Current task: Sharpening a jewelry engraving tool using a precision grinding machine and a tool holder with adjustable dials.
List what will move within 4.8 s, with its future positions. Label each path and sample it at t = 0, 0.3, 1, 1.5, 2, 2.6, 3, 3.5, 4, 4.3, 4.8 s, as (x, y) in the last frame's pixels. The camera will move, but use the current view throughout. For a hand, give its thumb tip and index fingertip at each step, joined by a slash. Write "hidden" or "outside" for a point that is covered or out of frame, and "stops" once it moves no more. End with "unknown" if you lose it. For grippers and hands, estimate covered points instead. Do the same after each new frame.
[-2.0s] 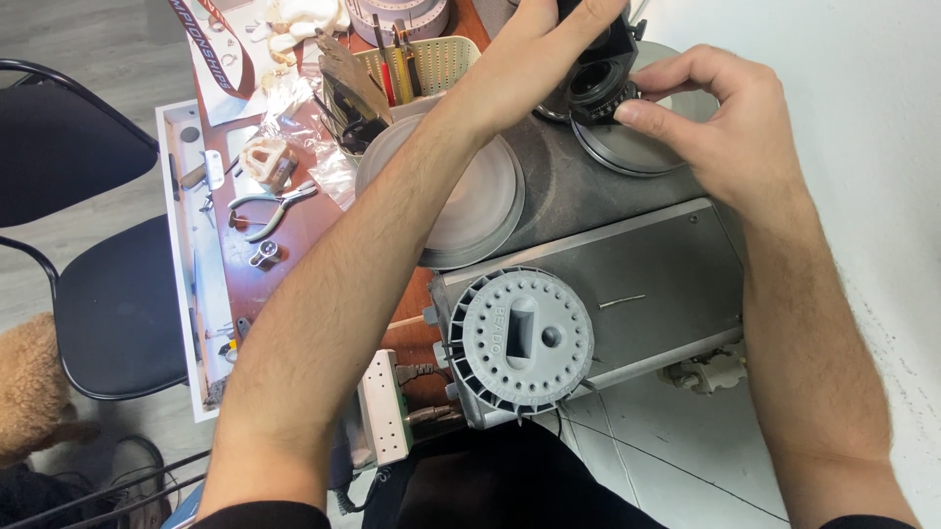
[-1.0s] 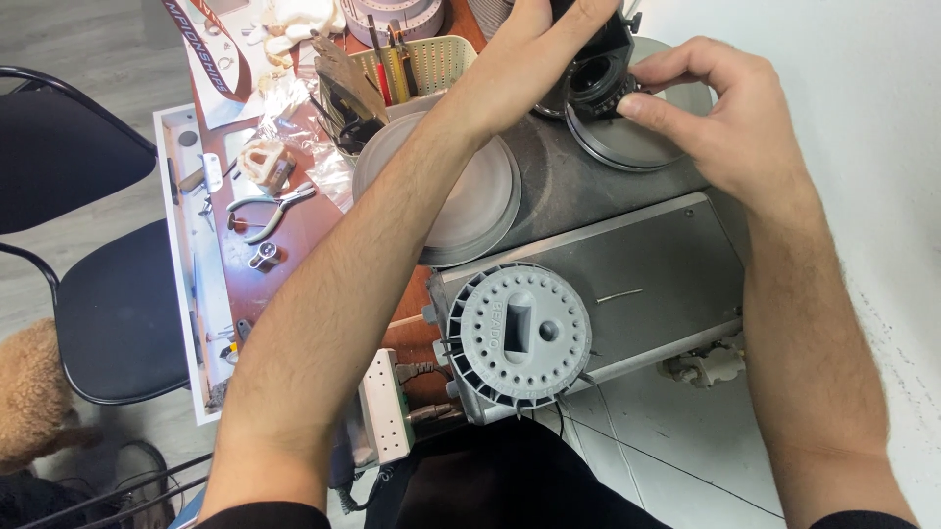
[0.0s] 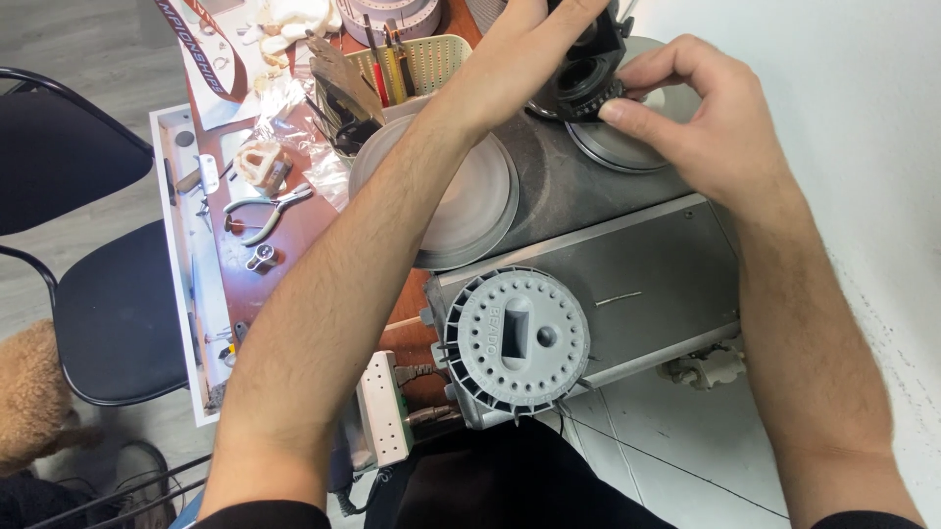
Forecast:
black adjustable graver holder with dials: (584, 60) (598, 58) (597, 57) (607, 54) (612, 57) (609, 60) (603, 61) (587, 54) (589, 57) stops
left hand: outside/(598, 2) outside outside outside (611, 3)/outside (607, 7)/outside (610, 2)/(612, 25) (621, 78)/(606, 23) (616, 49)/(592, 26) outside/(575, 27) (596, 1)/(561, 26)
right hand: (607, 107)/(628, 86) (629, 103)/(643, 79) (624, 104)/(642, 82) (641, 98)/(649, 72) (644, 97)/(650, 66) (642, 97)/(649, 69) (630, 103)/(645, 80) (608, 106)/(631, 87) (597, 118)/(632, 86) stops

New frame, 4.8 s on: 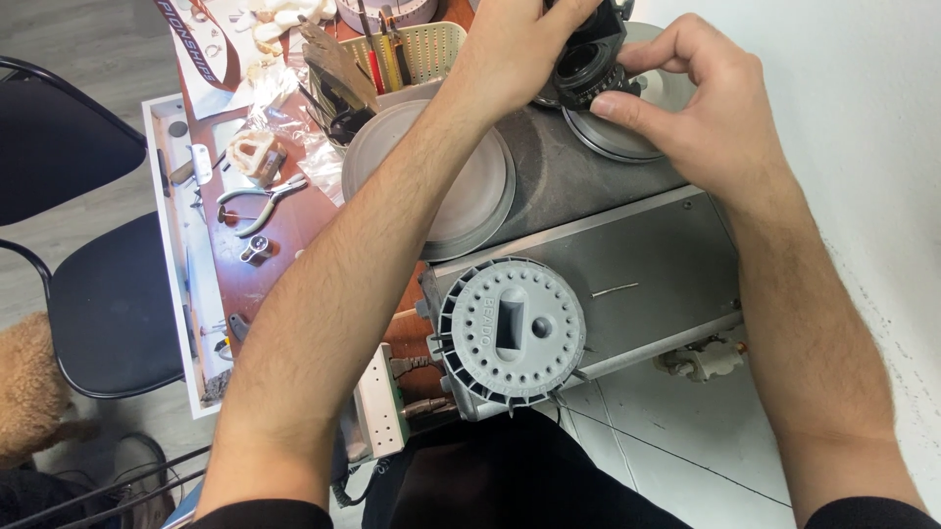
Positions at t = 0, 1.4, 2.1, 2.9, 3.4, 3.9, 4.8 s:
left hand: outside/(558, 10) outside/(551, 19) (621, 56)/outside (621, 53)/outside (618, 68)/outside (621, 69)/outside (625, 72)/outside
right hand: (597, 102)/(634, 72) (600, 98)/(634, 75) (604, 98)/(634, 70) (607, 94)/(627, 72) (605, 95)/(625, 71) (612, 93)/(627, 71) (753, 145)/(750, 135)

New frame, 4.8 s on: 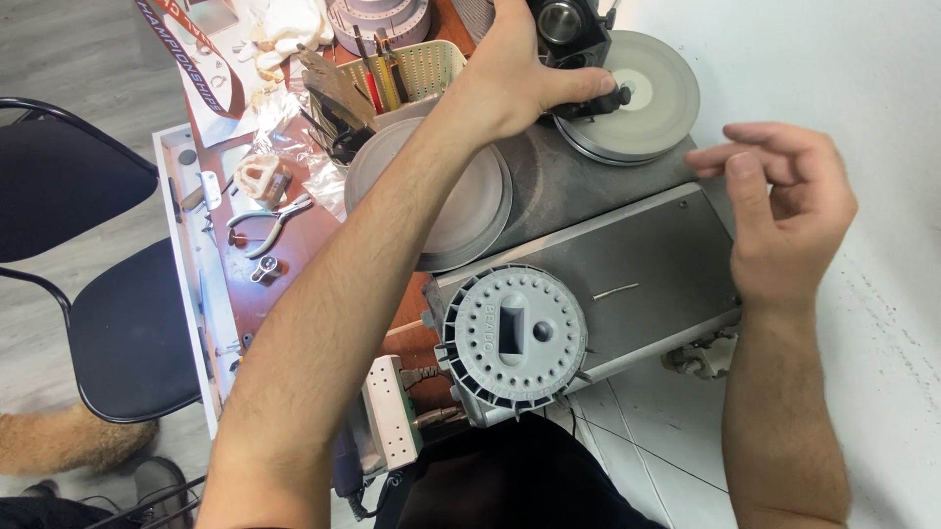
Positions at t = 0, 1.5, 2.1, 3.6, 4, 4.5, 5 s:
left hand: (612, 81)/outside (621, 74)/(549, 8) (625, 75)/(556, 9) (614, 79)/(581, 36) (611, 83)/(578, 44) (607, 84)/(577, 33) (605, 86)/(574, 37)
right hand: (740, 146)/(737, 135) (714, 164)/(696, 176) stops

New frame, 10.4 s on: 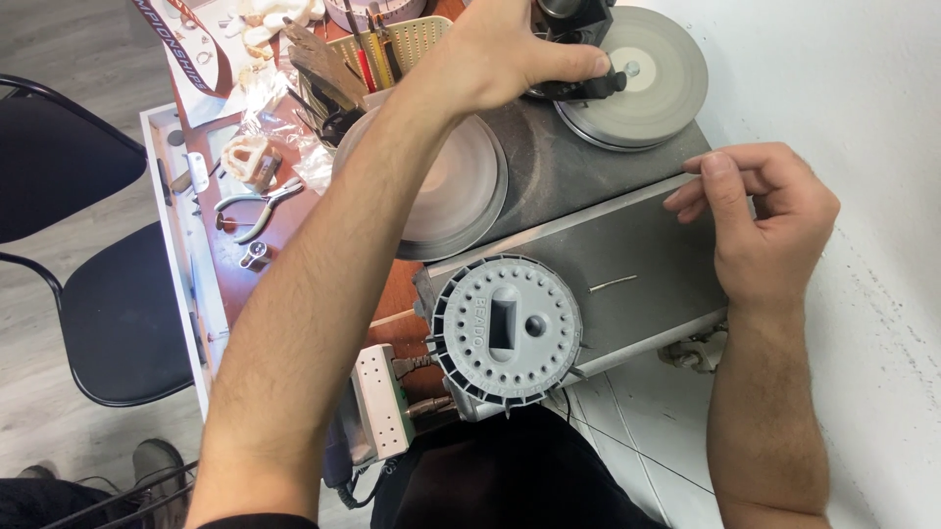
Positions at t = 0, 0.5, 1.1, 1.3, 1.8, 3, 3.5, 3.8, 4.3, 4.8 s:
left hand: (606, 63)/(577, 15) (605, 64)/(577, 14) (614, 60)/(583, 13) (603, 65)/(578, 14) (601, 66)/(577, 19) (611, 62)/(579, 10) (611, 63)/outside (611, 64)/(573, 3) (604, 61)/outside outside
right hand: (715, 150)/(695, 166) (715, 148)/(696, 167) (714, 149)/(695, 165) (713, 148)/(695, 165) (714, 149)/(695, 163) (714, 151)/(695, 165) (711, 150)/(694, 166) (709, 149)/(692, 166) (664, 119)/(716, 39) (581, 39)/(593, 7)

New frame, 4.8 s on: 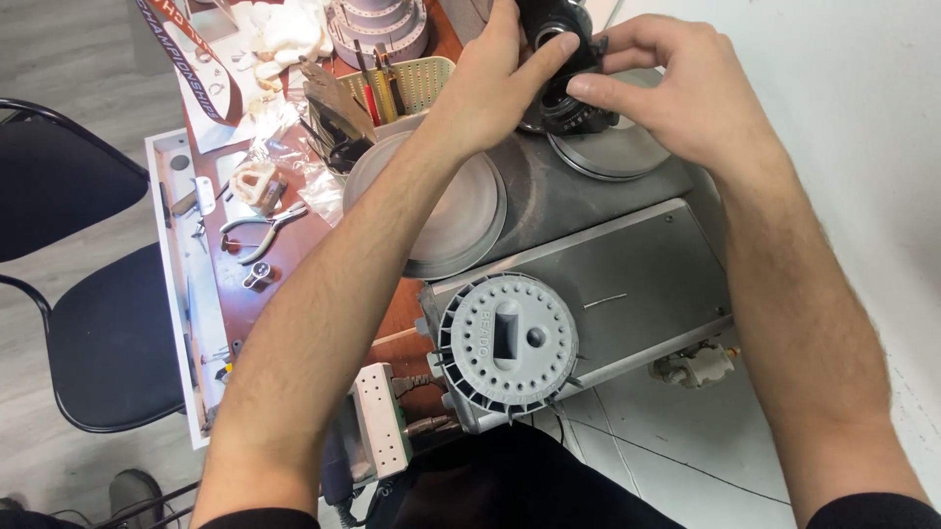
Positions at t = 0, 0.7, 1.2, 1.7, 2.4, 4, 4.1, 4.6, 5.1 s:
black adjustable graver holder with dials: (566, 65) (564, 69) (569, 69) (566, 70) (574, 69) outside outside outside (642, 117)
left hand: (569, 42)/(540, 28) (570, 64)/(537, 28) (563, 27)/(541, 18) outside (565, 3)/outside unknown
right hand: (574, 83)/(584, 56) (575, 56)/(594, 74) (575, 57)/(591, 71) (576, 57)/(596, 78) (581, 55)/(596, 73) outside outside outside (558, 245)/outside

